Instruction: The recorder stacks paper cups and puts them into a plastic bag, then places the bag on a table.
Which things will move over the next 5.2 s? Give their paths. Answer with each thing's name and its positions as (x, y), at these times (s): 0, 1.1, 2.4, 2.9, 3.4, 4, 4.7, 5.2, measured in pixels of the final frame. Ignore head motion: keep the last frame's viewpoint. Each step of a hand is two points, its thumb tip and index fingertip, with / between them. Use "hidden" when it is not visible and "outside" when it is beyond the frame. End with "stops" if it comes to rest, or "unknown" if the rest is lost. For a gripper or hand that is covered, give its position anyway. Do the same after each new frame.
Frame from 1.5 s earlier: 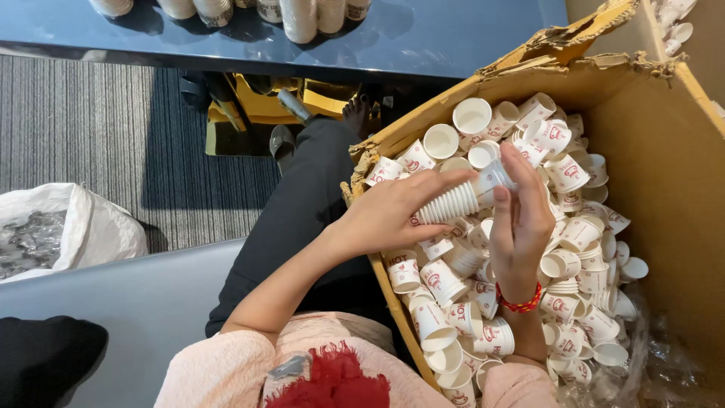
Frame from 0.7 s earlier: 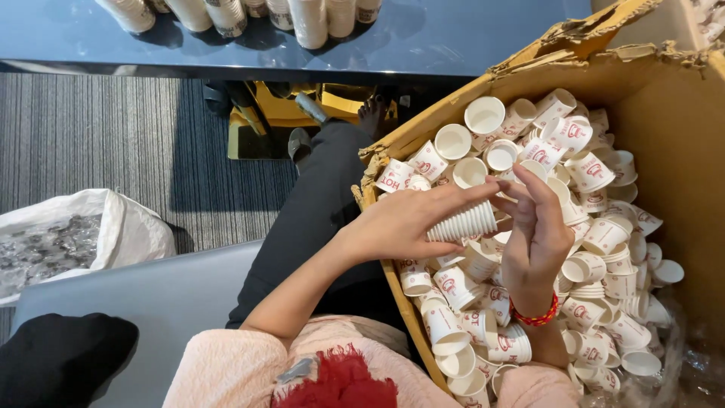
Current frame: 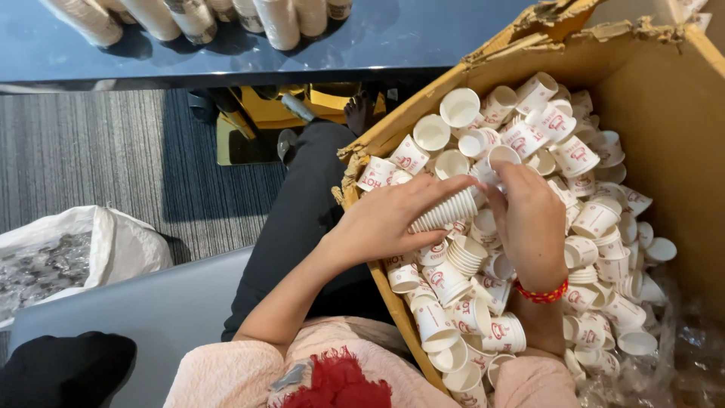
tall stack of paper cups: (442, 211) (444, 220) (439, 234) (443, 234) (443, 231) (445, 231) (449, 237) (456, 239)
white paper cup: (494, 167) (516, 184) hidden hidden hidden hidden hidden hidden
left hand: (441, 238)/(470, 173) (445, 246)/(480, 183) (434, 254)/(453, 208) (441, 262)/(476, 200) (438, 260)/(472, 195) (438, 259)/(472, 193) (450, 263)/(477, 197) (456, 269)/(482, 205)
right hand: (484, 184)/(494, 164) (521, 193)/(519, 164) (477, 224)/(456, 202) (495, 202)/(504, 186) (486, 223)/(478, 190) (470, 241)/(474, 186) (463, 244)/(467, 187) (452, 189)/(471, 187)

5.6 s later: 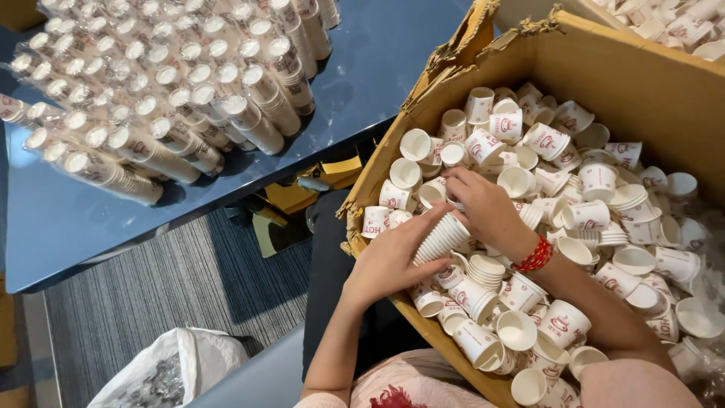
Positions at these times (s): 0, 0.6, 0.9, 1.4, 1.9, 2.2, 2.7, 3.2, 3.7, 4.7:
tall stack of paper cups: (438, 240) (437, 240) (436, 241) (435, 238) (433, 244) (428, 239) (423, 243) (426, 241) (433, 246) (427, 235)
short stack of paper cups: hidden hidden hidden (467, 201) (494, 165) (549, 151) (548, 140) (546, 140) (546, 143) (525, 115)
right hand: (445, 208)/(454, 195) (445, 208)/(452, 195) (443, 209)/(451, 195) (463, 182)/(464, 183) (532, 151)/(501, 136) (548, 141)/(517, 141) (553, 132)/(530, 130) (553, 131)/(525, 126) (553, 133)/(523, 131) (543, 134)/(525, 135)

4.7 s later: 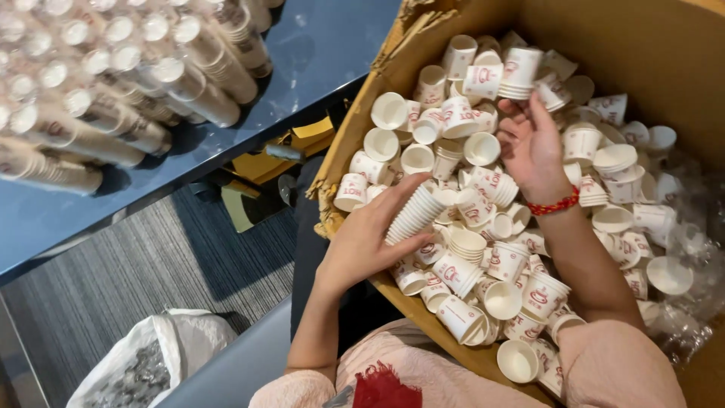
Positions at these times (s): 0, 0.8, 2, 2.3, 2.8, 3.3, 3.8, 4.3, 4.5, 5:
tall stack of paper cups: (412, 216) (409, 214) (404, 232) (406, 225) (406, 225) (406, 224) (413, 228) (420, 235) (424, 235) (421, 223)
white paper cup: hidden hidden (431, 167) (431, 167) (433, 168) (454, 159) hidden hidden hidden hidden
left hand: (430, 239)/(423, 172) (427, 240)/(420, 171) (424, 259)/(421, 184) (423, 252)/(418, 178) (422, 251)/(413, 179) (423, 251)/(418, 182) (425, 257)/(416, 178) (431, 260)/(440, 187) (432, 260)/(440, 193) (430, 250)/(436, 181)
right hand: (537, 95)/(519, 96) (535, 102)/(526, 108) (455, 210)/(445, 206) (463, 167)/(455, 154) (432, 179)/(434, 146) (444, 172)/(476, 139) (453, 225)/(449, 197) (438, 266)/(450, 244) (484, 185)/(493, 169) (438, 171)/(442, 152)

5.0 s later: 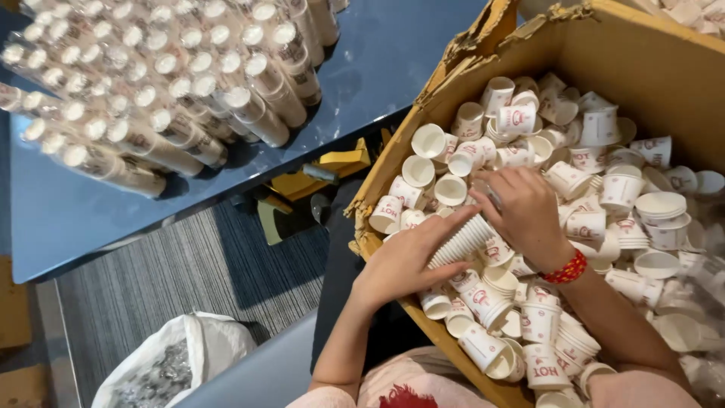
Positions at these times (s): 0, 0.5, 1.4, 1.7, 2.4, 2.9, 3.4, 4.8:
tall stack of paper cups: (459, 243) (458, 245) (450, 245) (455, 249) (451, 242) (411, 256) (235, 176) (380, 203)
white paper cup: hidden hidden (528, 167) (511, 203) hidden hidden hidden hidden
left hand: (466, 270)/(474, 203) (467, 272)/(474, 203) (458, 268)/(470, 204) (460, 272)/(471, 207) (435, 283)/(427, 198) (351, 258)/(361, 237) (211, 174)/(214, 158) (348, 173)/(389, 176)
right hand: (474, 194)/(478, 175) (483, 190)/(486, 184) (561, 164)/(582, 144) (536, 216)/(552, 201) (507, 222)/(494, 204) (481, 285)/(467, 275) (438, 308)/(406, 269) (469, 150)/(474, 147)

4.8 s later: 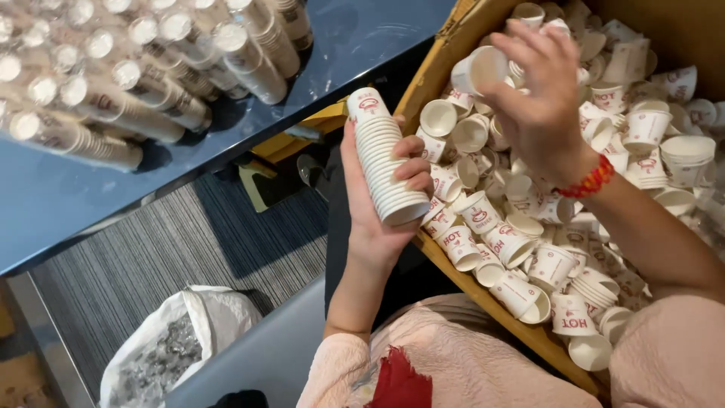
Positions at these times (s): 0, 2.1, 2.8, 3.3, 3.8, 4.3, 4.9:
tall stack of paper cups: (386, 156) (331, 55) stops
clear plastic sleeve bag: hidden hidden (414, 99) (391, 277) (391, 251) (432, 200) (412, 152)
left hand: (349, 125)/(397, 125) (361, 91)/(315, 58) (352, 165)/(351, 150) (348, 182)/(351, 174) (355, 184)/(340, 149) (366, 165)/(350, 139) (344, 100)/(342, 110)

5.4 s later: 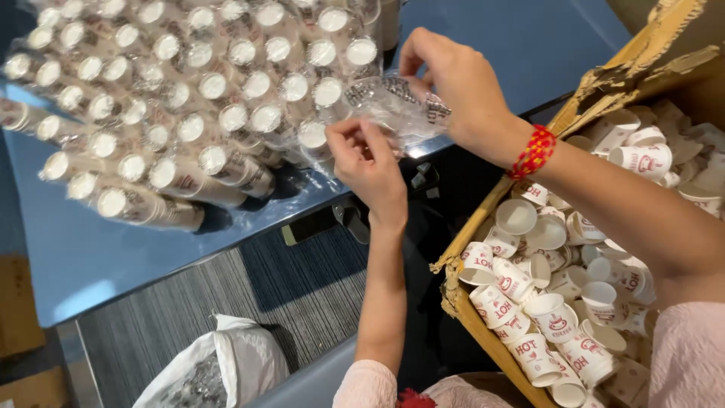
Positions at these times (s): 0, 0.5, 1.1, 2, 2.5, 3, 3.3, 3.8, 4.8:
tall stack of paper cups: (385, 119) (385, 119) (405, 127) (442, 297) (423, 363) outside outside (346, 402) (354, 306)
clear plastic sleeve bag: (391, 108) (380, 95) (400, 113) (436, 307) (427, 368) outside (414, 397) (340, 399) (354, 307)
left hand: (366, 120)/(364, 125) (371, 120)/(371, 128) (384, 138)/(380, 142) (435, 215)/(427, 221) (402, 362)/(372, 332) outside/(355, 328) (448, 392)/(379, 364) outside/(280, 382) (369, 295)/(334, 282)
right hand: (415, 84)/(414, 65) (399, 87)/(394, 69) (413, 117)/(411, 112) (480, 230)/(473, 227) (454, 383)/(454, 394) outside (414, 406)/(401, 397) outside/(372, 371) outside/(390, 365)

